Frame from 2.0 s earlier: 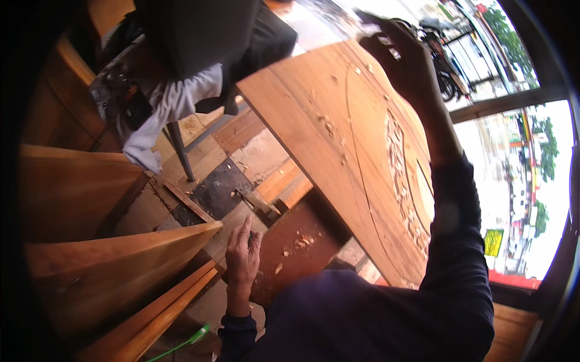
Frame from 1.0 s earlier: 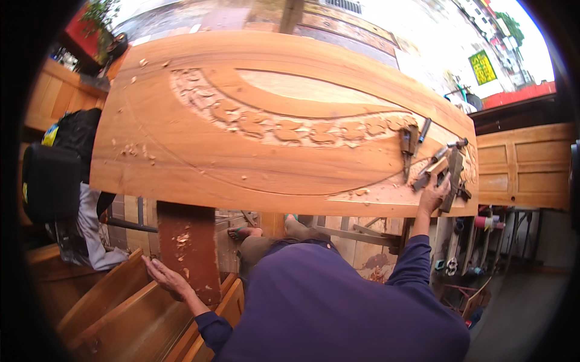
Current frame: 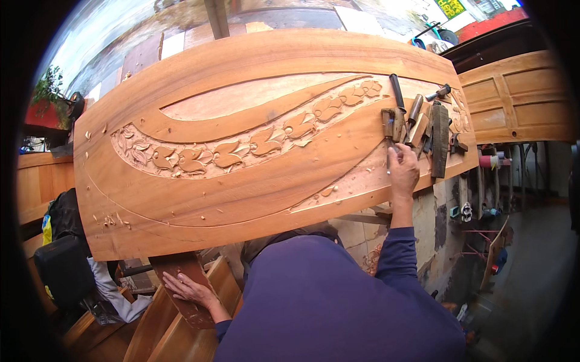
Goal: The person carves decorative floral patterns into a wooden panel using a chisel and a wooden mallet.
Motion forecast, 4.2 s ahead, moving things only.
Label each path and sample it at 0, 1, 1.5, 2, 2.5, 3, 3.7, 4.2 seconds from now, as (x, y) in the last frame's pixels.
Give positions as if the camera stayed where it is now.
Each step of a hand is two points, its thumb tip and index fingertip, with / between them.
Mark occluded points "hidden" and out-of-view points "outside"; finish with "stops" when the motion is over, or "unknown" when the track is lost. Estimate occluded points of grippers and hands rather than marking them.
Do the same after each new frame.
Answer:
wide chisel with thick wooden handle: (398, 129) (398, 129) (398, 129) (398, 129) (398, 129) (398, 129) (398, 129) (410, 125)
left hand: (179, 276)/(164, 272) (182, 250)/(163, 251) (244, 184)/(220, 171) (251, 177)/(222, 167) (329, 192)/(320, 170) (319, 194)/(314, 176) (294, 186)/(291, 168) (356, 154)/(355, 132)
right hand: (392, 151)/(399, 147) (416, 136)/(427, 127) (441, 127)/(449, 122) (438, 123)/(447, 118) (433, 138)/(447, 127) (432, 148)/(449, 142) (414, 144)/(416, 140) (395, 128)/(404, 110)

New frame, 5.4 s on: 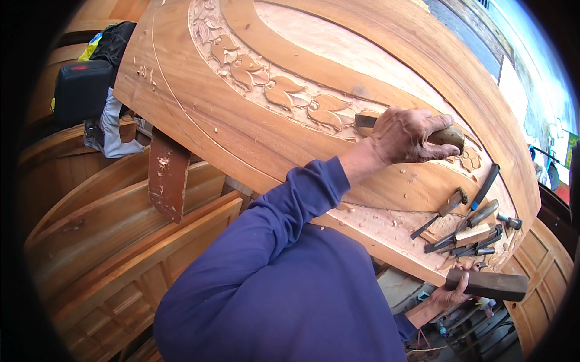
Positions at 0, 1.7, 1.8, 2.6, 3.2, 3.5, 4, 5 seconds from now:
wide chisel with thick wooden handle: (412, 131) (412, 123) (412, 123) (409, 118) (405, 116) (404, 113) (395, 98) (399, 115)
dark wooden block mallet: (488, 285) (512, 151) (512, 151) (490, 133) (496, 131) (495, 125) (469, 96) (491, 126)
left hand: (452, 156)/(448, 120) (455, 140)/(446, 106) (455, 140)/(446, 105) (448, 134)/(434, 98) (443, 132)/(427, 95) (441, 126)/(424, 89) (433, 109)/(412, 73) (440, 134)/(427, 94)
right hand: (469, 274)/(481, 269) (481, 165)/(503, 158) (482, 164)/(503, 158) (455, 166)/(481, 150) (455, 164)/(484, 146) (453, 161)/(483, 139) (449, 149)/(479, 117) (455, 162)/(490, 145)

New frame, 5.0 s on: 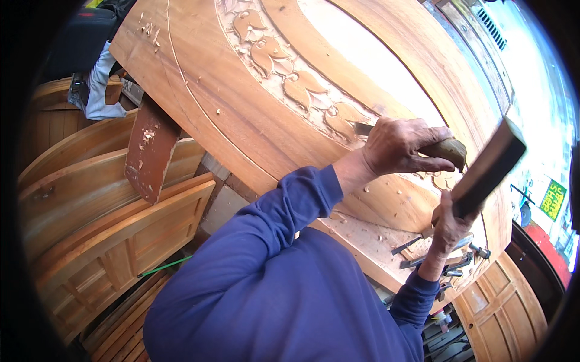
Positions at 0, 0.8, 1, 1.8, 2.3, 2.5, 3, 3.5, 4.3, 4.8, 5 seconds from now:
wide chisel with thick wooden handle: (412, 142) (415, 134) (413, 127) (236, 100) (252, 142) (255, 139) (257, 147) (256, 144) (248, 137) (254, 136) (255, 140)
dark wooden block mallet: (487, 169) (482, 146) (481, 135) (426, 200) (362, 222) (365, 223) (367, 220) (364, 222) (361, 234) stops
narrow chisel with worn brown handle: (420, 237) (420, 237) (420, 237) (420, 237) (420, 237) (420, 237) (420, 237) (420, 237) (443, 236) (444, 239) (439, 242)
left hand: (447, 171)/(447, 133) (449, 156)/(444, 119) (447, 146)/(439, 108) (267, 96)/(249, 73) (268, 137)/(264, 114) (278, 139)/(266, 113) (284, 149)/(278, 124) (282, 143)/(268, 113) (270, 134)/(259, 109) (270, 137)/(262, 111) (270, 143)/(264, 117)
right hand: (448, 194)/(482, 186) (451, 183)/(484, 170) (456, 178)/(489, 161) (391, 227)/(427, 208) (352, 250)/(380, 239) (357, 245)/(386, 240) (359, 243)/(391, 239) (353, 248)/(383, 241) (438, 233)/(460, 227) (439, 239)/(459, 232) (432, 243)/(453, 236)

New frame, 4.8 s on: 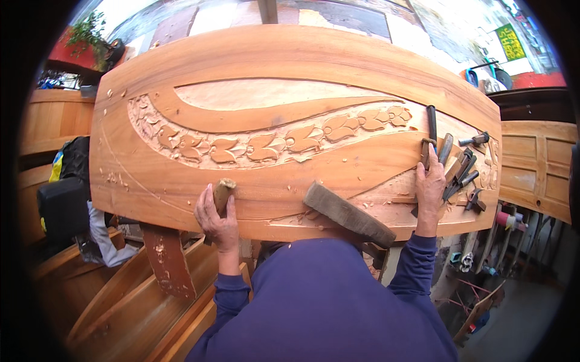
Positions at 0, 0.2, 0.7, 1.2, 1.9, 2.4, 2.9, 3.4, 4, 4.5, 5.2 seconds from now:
wide chisel with thick wooden handle: (218, 205) (221, 206) (230, 211) (230, 208) (240, 211) (295, 183) (314, 233) (312, 135) (319, 88) (319, 89) (328, 86)
dark wooden block mallet: (349, 214) (349, 214) (341, 214) (355, 203) (355, 200) (366, 198) (362, 198) (362, 204) (375, 204) (387, 197) (367, 65)
narrow chisel with worn brown handle: (425, 161) (423, 167) (422, 174) stops
left hand: (230, 198)/(210, 186) (233, 202)/(214, 188) (242, 208)/(225, 192) (245, 204)/(228, 192) (258, 207)/(239, 192) (325, 186)/(320, 150) (340, 228)/(325, 206) (317, 109)/(304, 102) (318, 57)/(314, 70) (323, 56)/(324, 71) (340, 69)/(337, 73)
right hand: (422, 165)/(432, 144) (419, 173)/(430, 152) (353, 222)/(369, 195) (357, 222)/(373, 194) (358, 221)/(375, 194) (367, 222)/(387, 198) (366, 223)/(390, 197) (375, 231)/(395, 213) (383, 231)/(403, 213) (392, 228)/(410, 204) (417, 89)/(411, 64)

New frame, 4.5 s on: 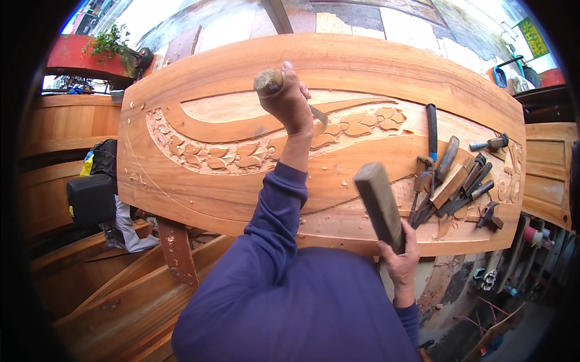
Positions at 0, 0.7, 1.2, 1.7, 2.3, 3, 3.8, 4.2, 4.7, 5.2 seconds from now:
wide chisel with thick wooden handle: (288, 98) (298, 93) (305, 90) (305, 103) (311, 90) (308, 93) (304, 97) (307, 104) (307, 96) (320, 99)
dark wooden block mallet: (382, 207) (295, 73) (450, 77) (408, 77) (363, 82) (302, 95) hidden (373, 61) (547, 100) (391, 66)
left hand: (288, 65)/(291, 79) (315, 74)/(312, 78) (318, 63)/(316, 75) (322, 82)/(320, 91) (329, 80)/(323, 80) (329, 89)/(322, 87) (331, 92)/(322, 92) (339, 98)/(328, 100) (331, 89)/(322, 95) (346, 101)/(341, 100)
right hand: (379, 242)/(402, 217) (368, 83)/(317, 58) (429, 122)/(468, 65) unknown

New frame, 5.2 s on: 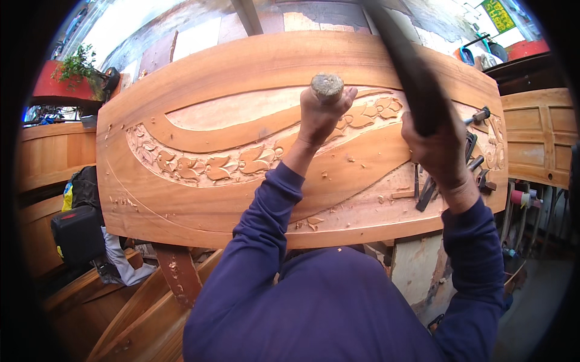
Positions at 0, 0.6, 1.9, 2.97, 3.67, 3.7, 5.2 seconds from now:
wide chisel with thick wooden handle: (326, 96) (266, 198) (270, 208) (300, 111) (301, 114) (302, 113) hidden
dark wooden block mallet: (408, 63) (425, 190) (438, 198) (428, 191) (430, 190) (430, 190) (380, 104)
left hand: (352, 96)/(347, 96) (285, 196)/(261, 171) (286, 212)/(272, 169) (309, 106)/(302, 99) (311, 108)/(305, 100) (309, 107)/(306, 100) (369, 105)/(361, 98)
right hand: (417, 119)/(422, 70) (387, 222)/(400, 211) (396, 216)/(417, 210) (387, 221)/(405, 209) (389, 221)/(403, 210) (389, 221)/(403, 210) (429, 142)/(433, 104)

